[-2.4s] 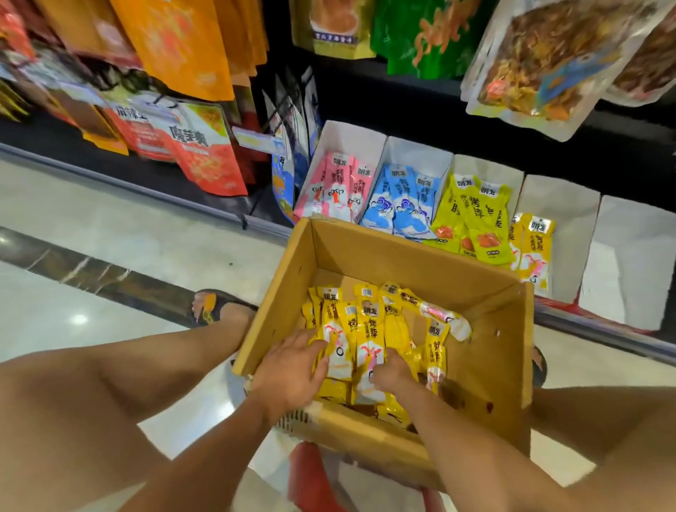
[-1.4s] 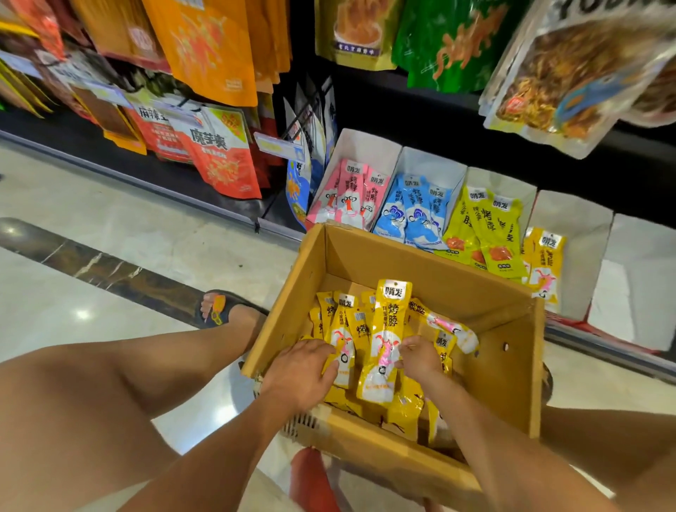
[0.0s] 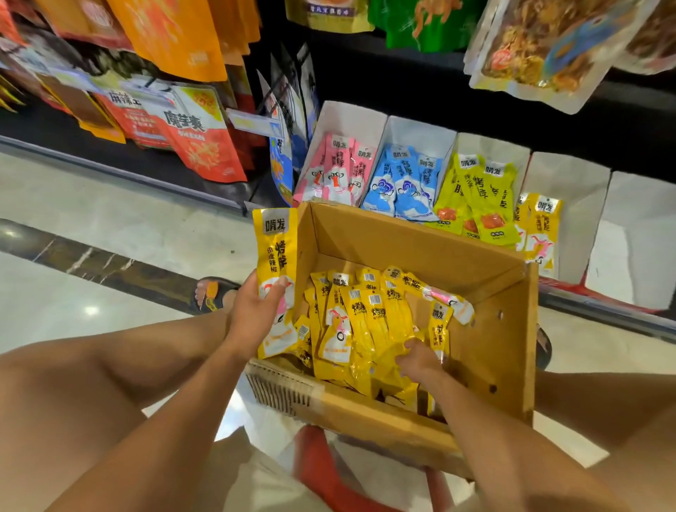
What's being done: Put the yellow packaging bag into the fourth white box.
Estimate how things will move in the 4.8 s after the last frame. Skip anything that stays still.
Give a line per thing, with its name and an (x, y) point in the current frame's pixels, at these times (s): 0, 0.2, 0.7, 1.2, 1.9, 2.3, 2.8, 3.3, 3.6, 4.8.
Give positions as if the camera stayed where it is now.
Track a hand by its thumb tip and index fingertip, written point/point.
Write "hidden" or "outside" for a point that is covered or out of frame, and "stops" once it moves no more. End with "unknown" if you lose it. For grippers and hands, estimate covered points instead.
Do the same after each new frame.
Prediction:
yellow snack packet: (277, 281) (278, 281) (277, 280) (298, 273) (364, 246) (369, 226) (377, 217) (392, 224) (378, 217) (433, 211)
yellow snack packet: (399, 336) (400, 335) (391, 334) (409, 320) (409, 239) (412, 227) (449, 219) (412, 222) (408, 214) (590, 211)
left hand: (283, 276)/(284, 273) (284, 275)/(283, 273) (283, 275)/(282, 270) (308, 258)/(313, 259) (393, 225)/(382, 235) (397, 222)/(389, 216) (389, 196)/(394, 191) (409, 210)/(412, 205) (401, 208)/(405, 199) (439, 209)/(441, 205)
right hand: (398, 360)/(403, 348) (404, 360)/(417, 349) (396, 343)/(401, 346) (420, 298)/(420, 301) (431, 259)/(430, 260) (437, 229)/(428, 238) (451, 210)/(448, 216) (419, 216)/(412, 208) (425, 214)/(425, 197) (603, 218)/(605, 216)

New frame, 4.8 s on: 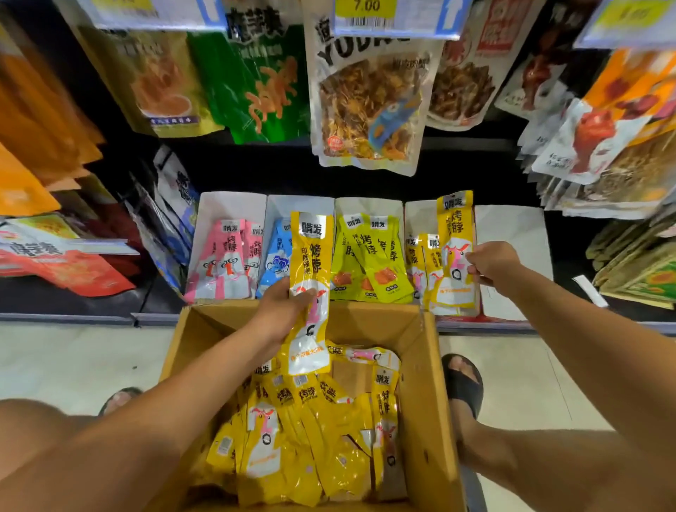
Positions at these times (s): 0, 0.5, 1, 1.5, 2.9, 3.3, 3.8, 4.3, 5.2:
yellow snack packet: (309, 293) (306, 298) (304, 300) (303, 302) (338, 273) (435, 258) (444, 271) (437, 276) (441, 268)
yellow snack packet: (455, 253) (422, 257) (417, 259) (413, 263) stops
left hand: (314, 290)/(317, 284) (312, 296)/(315, 293) (309, 299)/(316, 293) (307, 301)/(314, 294) (338, 276)/(337, 268) (332, 309)/(331, 284) (337, 331)/(326, 290) (334, 342)/(323, 301) (315, 339)/(316, 296)
right hand: (468, 258)/(469, 256) (431, 275)/(430, 271) (412, 283)/(423, 251) (408, 302)/(411, 263) (324, 314)/(344, 270) (418, 273)/(434, 250) (430, 278)/(444, 261) (428, 284)/(439, 268) (405, 278)/(420, 249)

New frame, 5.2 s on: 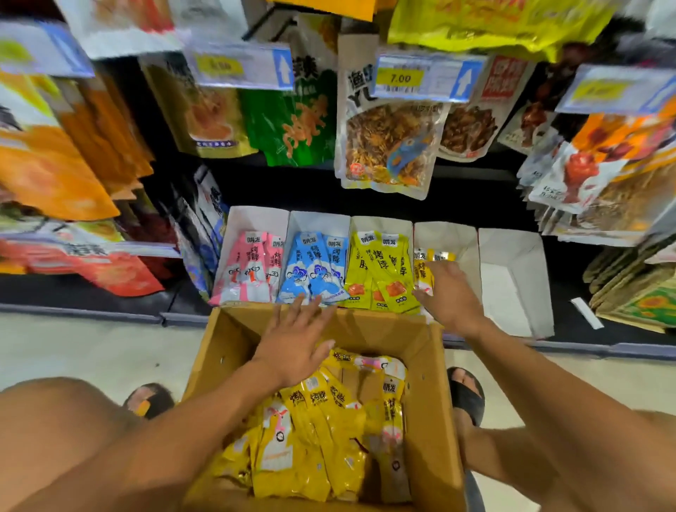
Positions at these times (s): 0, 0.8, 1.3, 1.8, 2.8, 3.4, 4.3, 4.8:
yellow snack packet: hidden (316, 432) (320, 420) (329, 432) (287, 398) (257, 402) (235, 431) (234, 427)
left hand: (333, 340)/(334, 302) (253, 471)/(251, 430) (250, 465)/(253, 428) (249, 470)/(252, 433) (265, 397)/(267, 384) (274, 394)/(278, 399) (246, 434)/(226, 453) (248, 434)/(225, 464)
right hand: (413, 290)/(427, 264) (337, 439)/(343, 405) (324, 456)/(339, 429) (334, 440)/(338, 439) (304, 399)/(296, 398) (277, 437)/(265, 418) (378, 449)/(373, 435) (375, 466)/(381, 445)

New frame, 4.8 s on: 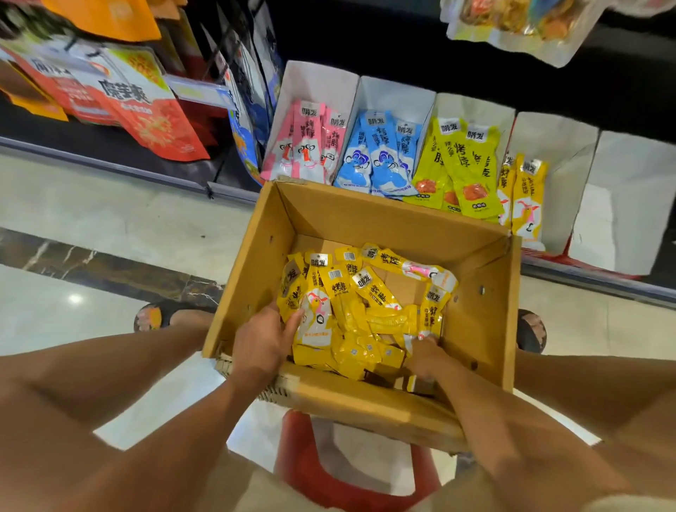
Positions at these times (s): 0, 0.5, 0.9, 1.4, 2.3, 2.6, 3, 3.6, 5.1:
yellow snack packet: (289, 301) (290, 302) (300, 290) (314, 244) (293, 242) (286, 238) (308, 189) (371, 162) (380, 153)
yellow snack packet: (428, 336) (430, 333) (411, 326) (415, 244) (378, 295) (375, 291) (375, 277) (422, 219) (425, 145)
left hand: (303, 310)/(280, 331) (303, 309)/(282, 328) (310, 302)/(306, 300) (316, 218)/(326, 222) (296, 226)/(297, 236) (292, 224)/(295, 227) (308, 184)/(308, 167) (376, 146)/(377, 134) (433, 114)/(404, 121)
right hand: (412, 361)/(419, 345) (414, 356)/(421, 347) (412, 323)/(405, 325) (433, 237)/(428, 227) (375, 312)/(381, 303) (369, 300)/(366, 282) (383, 243)/(374, 243) (449, 121)/(444, 142) (429, 184)/(431, 178)

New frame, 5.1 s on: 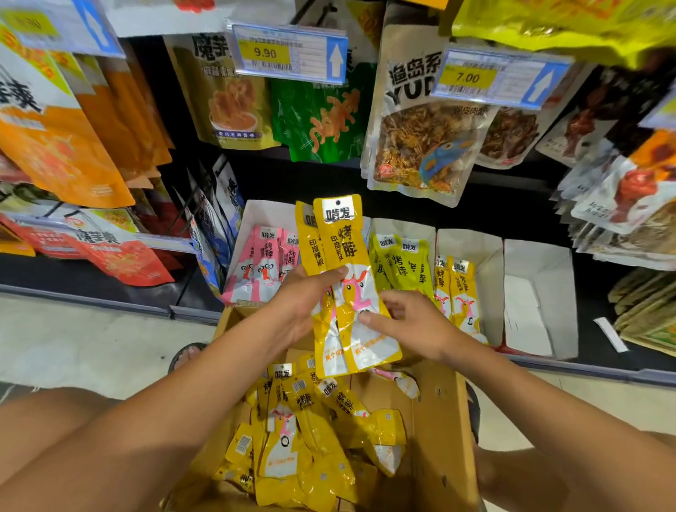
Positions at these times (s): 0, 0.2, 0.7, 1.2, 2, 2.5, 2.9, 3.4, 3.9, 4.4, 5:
yellow snack packet: (319, 290) (330, 289) (362, 300) (349, 289) (346, 295) (370, 293) (378, 292) (472, 287) (472, 295) (464, 298) (466, 294)
yellow snack packet: (354, 283) (365, 288) (463, 276) (462, 285) (445, 295) stops
left hand: (355, 262)/(338, 260) (362, 275)/(352, 270) (379, 294)/(372, 283) (362, 283)/(365, 279) (359, 290)/(362, 284) (377, 283)/(368, 278) (383, 285)/(383, 279) (360, 331)/(355, 302) (361, 348)/(355, 307) (364, 349)/(355, 307) (360, 342)/(354, 308)
right hand: (359, 318)/(362, 311) (381, 287)/(379, 285) (473, 278)/(474, 280) (470, 287)/(468, 286) (442, 300)/(454, 292) (399, 296)/(412, 268) (373, 319)/(392, 278) (451, 293)/(473, 277) (461, 299)/(478, 288) (452, 308)/(469, 295) (451, 302)/(469, 284)

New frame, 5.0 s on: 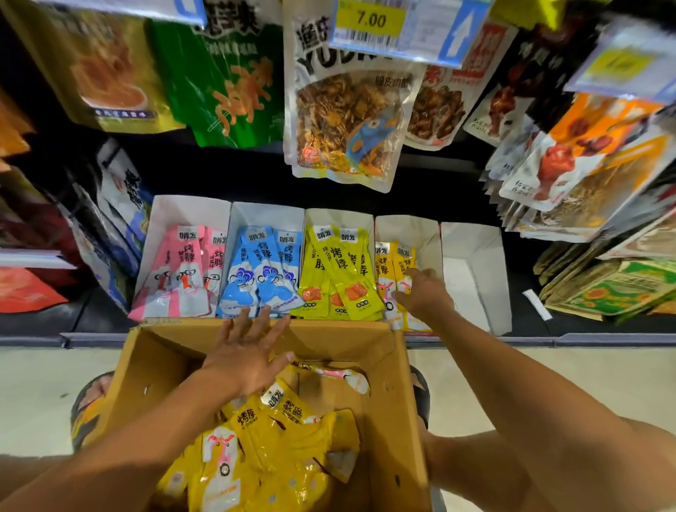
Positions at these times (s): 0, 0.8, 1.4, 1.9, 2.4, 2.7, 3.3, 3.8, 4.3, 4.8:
yellow snack packet: hidden (261, 428) (261, 428) (261, 428) (261, 428) (261, 428) (261, 428) (264, 437) (259, 442) (239, 424)
yellow snack packet: (221, 464) (221, 464) (221, 464) (202, 457) (180, 461) (186, 450) (200, 444) (196, 456) stops
left hand: (294, 352)/(288, 312) (176, 497)/(181, 432) outside/(142, 482) outside/(141, 487) outside/(142, 490) outside/(140, 489) outside/(137, 492) outside/(139, 493) outside/(139, 494) (132, 492)/(152, 455)
right hand: (393, 293)/(409, 272) (289, 396)/(278, 342) (219, 502)/(238, 451) (205, 488)/(219, 481) (201, 496)/(202, 494) (200, 487)/(196, 488) (205, 476)/(219, 471) (254, 471)/(279, 433) (273, 458)/(272, 460) (241, 444)/(246, 436)

